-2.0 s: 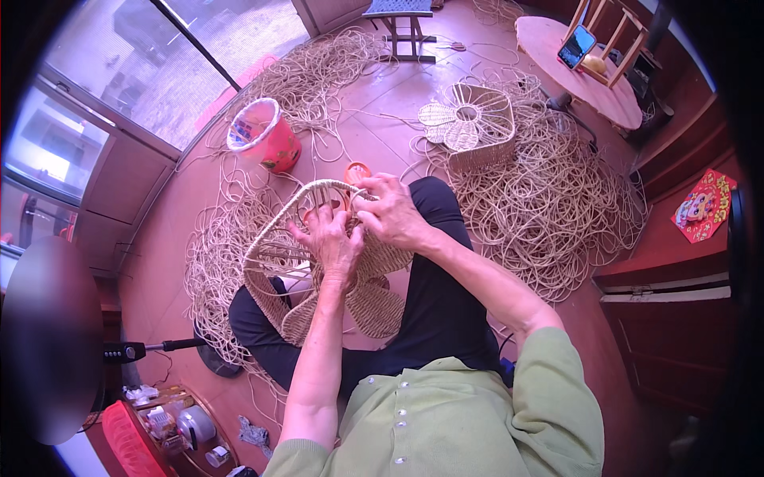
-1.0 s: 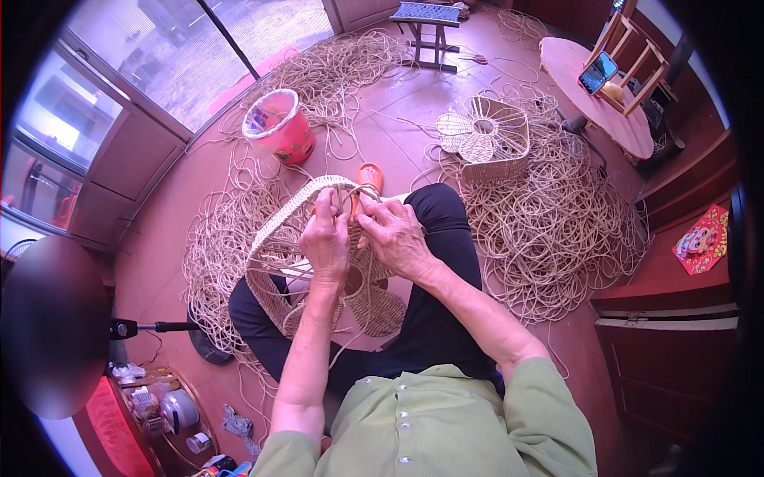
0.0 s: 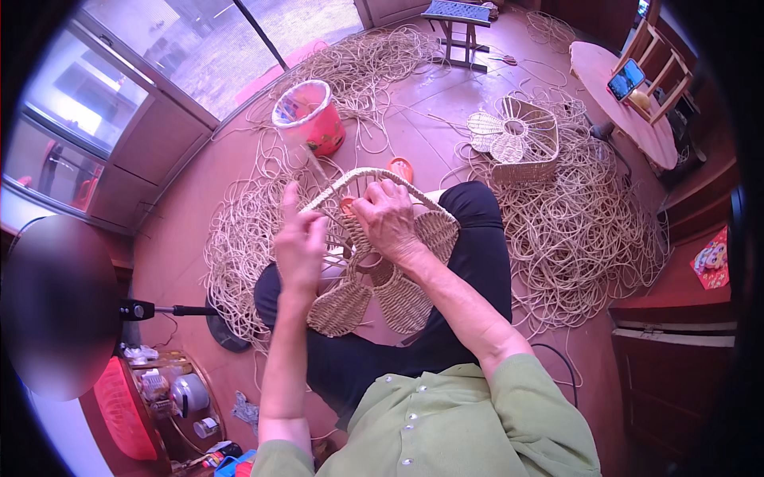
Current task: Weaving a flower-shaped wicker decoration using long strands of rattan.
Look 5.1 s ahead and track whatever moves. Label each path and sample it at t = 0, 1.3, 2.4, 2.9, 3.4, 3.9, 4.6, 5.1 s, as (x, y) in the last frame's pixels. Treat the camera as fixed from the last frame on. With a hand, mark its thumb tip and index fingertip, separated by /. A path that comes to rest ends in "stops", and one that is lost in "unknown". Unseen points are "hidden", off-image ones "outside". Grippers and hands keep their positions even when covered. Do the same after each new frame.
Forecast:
long rattan strand: (320, 191) (322, 212) (396, 183) (396, 216) (383, 206) (416, 281) (360, 184) (379, 179)
left hand: (315, 217)/(292, 183) (283, 221)/(281, 207) (338, 214)/(317, 183) (333, 221)/(316, 184) (329, 215)/(325, 178) (287, 236)/(293, 198) (359, 217)/(363, 219) (371, 211)/(371, 204)
right hand: (361, 208)/(366, 210) (355, 233)/(352, 216) (354, 211)/(352, 196) (356, 216)/(354, 196) (349, 213)/(346, 199) (389, 180)/(382, 190) (365, 206)/(371, 206) (401, 197)/(395, 185)

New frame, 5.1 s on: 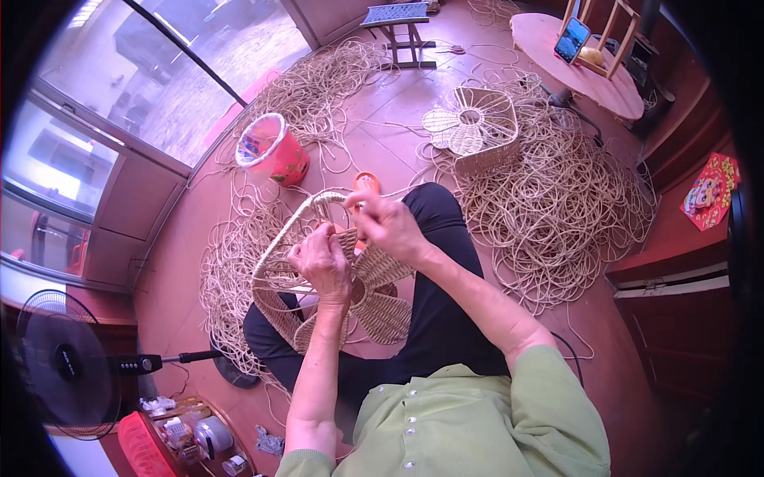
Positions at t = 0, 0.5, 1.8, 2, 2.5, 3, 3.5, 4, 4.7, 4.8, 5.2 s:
flower-shaped wicker basket frame: (340, 272) (340, 272) (344, 274) (348, 268) (345, 262) (343, 267) (344, 271) (351, 271) (342, 293) (351, 289) (355, 280)
long rattan strand: (332, 203) (328, 224) (318, 197) (322, 190) (355, 212) (382, 207) (347, 172) (398, 219) (379, 251) (388, 263) (371, 185)
left hand: (333, 234)/(331, 227) (320, 249)/(305, 229) (358, 226)/(351, 223) (359, 229)/(348, 226) (373, 236)/(361, 227) (376, 226)/(363, 224) (373, 214)/(357, 210) (382, 215)/(378, 214) (373, 238)/(365, 237) (390, 245)/(384, 241) (374, 217)/(371, 217)
right hand: (357, 215)/(348, 205) (361, 232)/(358, 227) (353, 225)/(341, 213) (350, 218)/(336, 207) (372, 225)/(369, 220) (406, 222)/(417, 220) (326, 139)/(335, 130) (394, 203)/(396, 203) (393, 234)/(388, 250) (407, 252)/(403, 269) (414, 225)/(404, 211)

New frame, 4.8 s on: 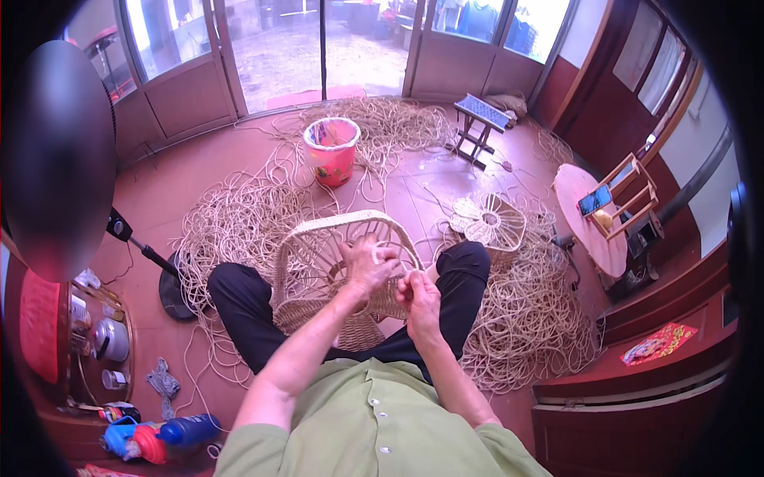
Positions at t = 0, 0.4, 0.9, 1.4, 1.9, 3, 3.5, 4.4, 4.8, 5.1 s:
flower-shaped wicker basket frame: (349, 279) (356, 274) (355, 276) (357, 273) (359, 272) (359, 281) (356, 270) (363, 257) (356, 270) (358, 271)
long rattan strand: (400, 268) (431, 209) (428, 246) (426, 246) (422, 246) (360, 205) (372, 219) (352, 227) (336, 242) (338, 223)
left hand: (399, 262)/(393, 259) (398, 238)/(395, 237) (380, 233)/(385, 225) (371, 240)/(380, 224) (378, 240)/(377, 236) (355, 230)/(350, 195) (342, 228)/(319, 193) (372, 283)/(363, 245) (323, 240)/(320, 224) (335, 224)/(338, 219)
right hand: (418, 267)/(408, 278) (444, 246)/(439, 236) (390, 257)/(388, 243) (389, 255)/(389, 248) (394, 257)/(394, 246) (369, 246)/(369, 241) (359, 248)/(360, 239) (329, 253)/(334, 246) (357, 247)/(364, 237) (346, 241)/(352, 228)

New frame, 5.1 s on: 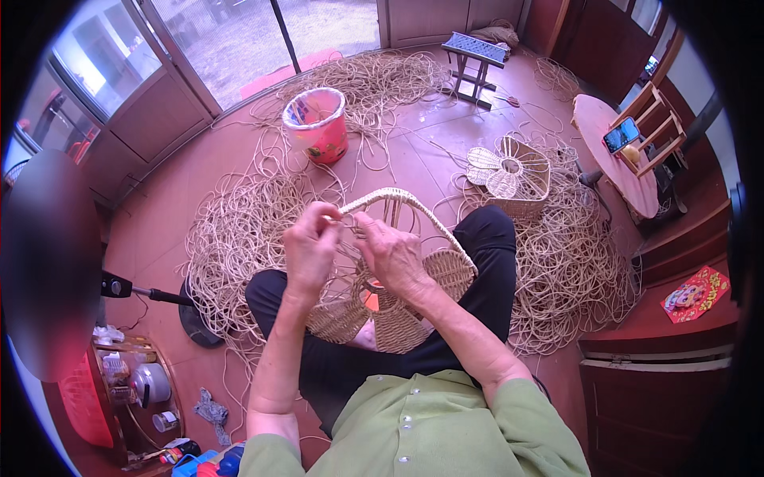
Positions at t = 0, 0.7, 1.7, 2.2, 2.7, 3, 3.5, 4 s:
long rattan strand: (343, 224) (403, 221) (382, 237) (360, 208) (400, 197) (380, 209) (391, 235) (411, 224)
left hand: (339, 226)/(341, 220) (356, 222)/(355, 213) (339, 227)/(338, 217) (344, 211)/(354, 218) (375, 218)/(369, 218) (379, 224)/(375, 222) (379, 230)/(376, 219) (404, 224)/(400, 223)
right hand: (358, 242)/(362, 225) (383, 212)/(373, 216) (363, 230)/(362, 211) (366, 218)/(361, 209) (387, 208)/(392, 214) (382, 214)/(390, 216) (404, 235)/(400, 233) (428, 223)/(412, 206)

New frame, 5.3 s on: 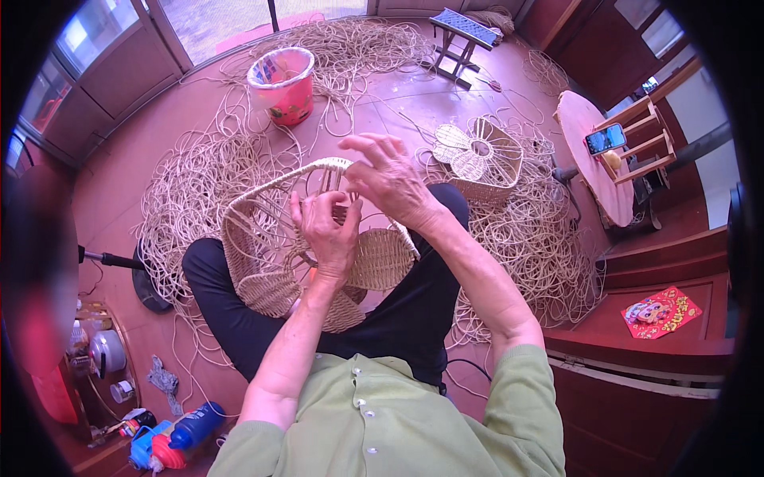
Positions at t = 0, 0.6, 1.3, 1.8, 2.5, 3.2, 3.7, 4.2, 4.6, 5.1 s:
long rattan strand: (346, 198) (368, 214) (351, 198) (336, 191) (356, 202) (320, 201) (320, 191) (317, 195) (314, 187) (320, 188)
left hand: (354, 201)/(347, 203) (363, 205)/(355, 204) (348, 188)/(343, 172) (325, 194)/(329, 148) (337, 202)/(373, 176) (313, 202)/(309, 172) (313, 192)/(314, 185) (310, 196)/(307, 192) (306, 187)/(313, 177) (315, 184)/(319, 179)
right hand: (353, 187)/(359, 175) (371, 211)/(378, 204) (366, 218)/(362, 196) (361, 213)/(357, 194) (360, 217)/(357, 201) (334, 211)/(331, 198) (328, 197)/(334, 194) (322, 191)/(329, 193) (320, 187)/(328, 186) (319, 189)/(326, 187)

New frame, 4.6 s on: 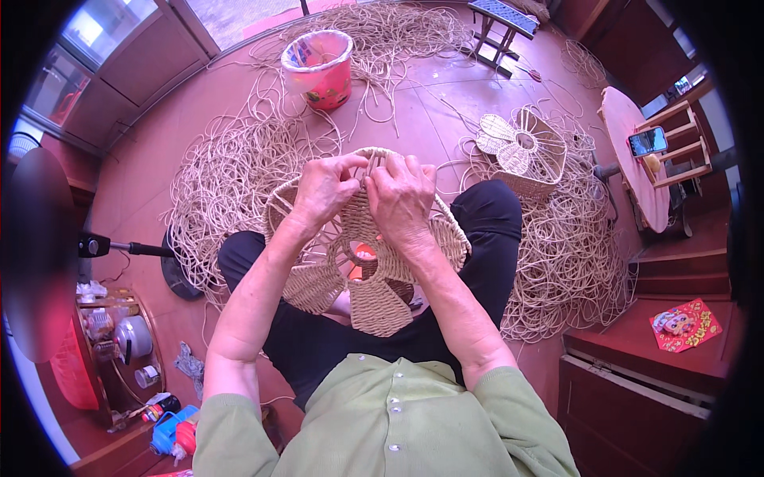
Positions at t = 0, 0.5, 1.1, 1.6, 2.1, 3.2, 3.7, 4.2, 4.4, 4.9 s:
flower-shaped wicker basket frame: (365, 244) (362, 248) (366, 245) (369, 246) (364, 247) (370, 241) (352, 229) (375, 244) (370, 245) (371, 248)
long rattan strand: (363, 179) (368, 180) (375, 191) (356, 187) (355, 188) hidden hidden hidden hidden hidden
left hand: (354, 178)/(361, 168) (363, 175)/(367, 170) (354, 186)/(352, 186) (328, 175)/(330, 180) (340, 175)/(337, 186) (367, 231)/(374, 232) (381, 238)/(357, 241) (332, 298)/(325, 289) (331, 309)/(324, 303) (334, 309)/(328, 306)
right hand: (370, 179)/(379, 178) (369, 182)/(376, 180) (410, 208)/(405, 188) (418, 210)/(409, 187) (403, 207)/(400, 189) (365, 158)/(354, 144) (419, 311)/(430, 293) (407, 311)/(421, 296) (406, 307)/(418, 301) (412, 302)/(424, 299)

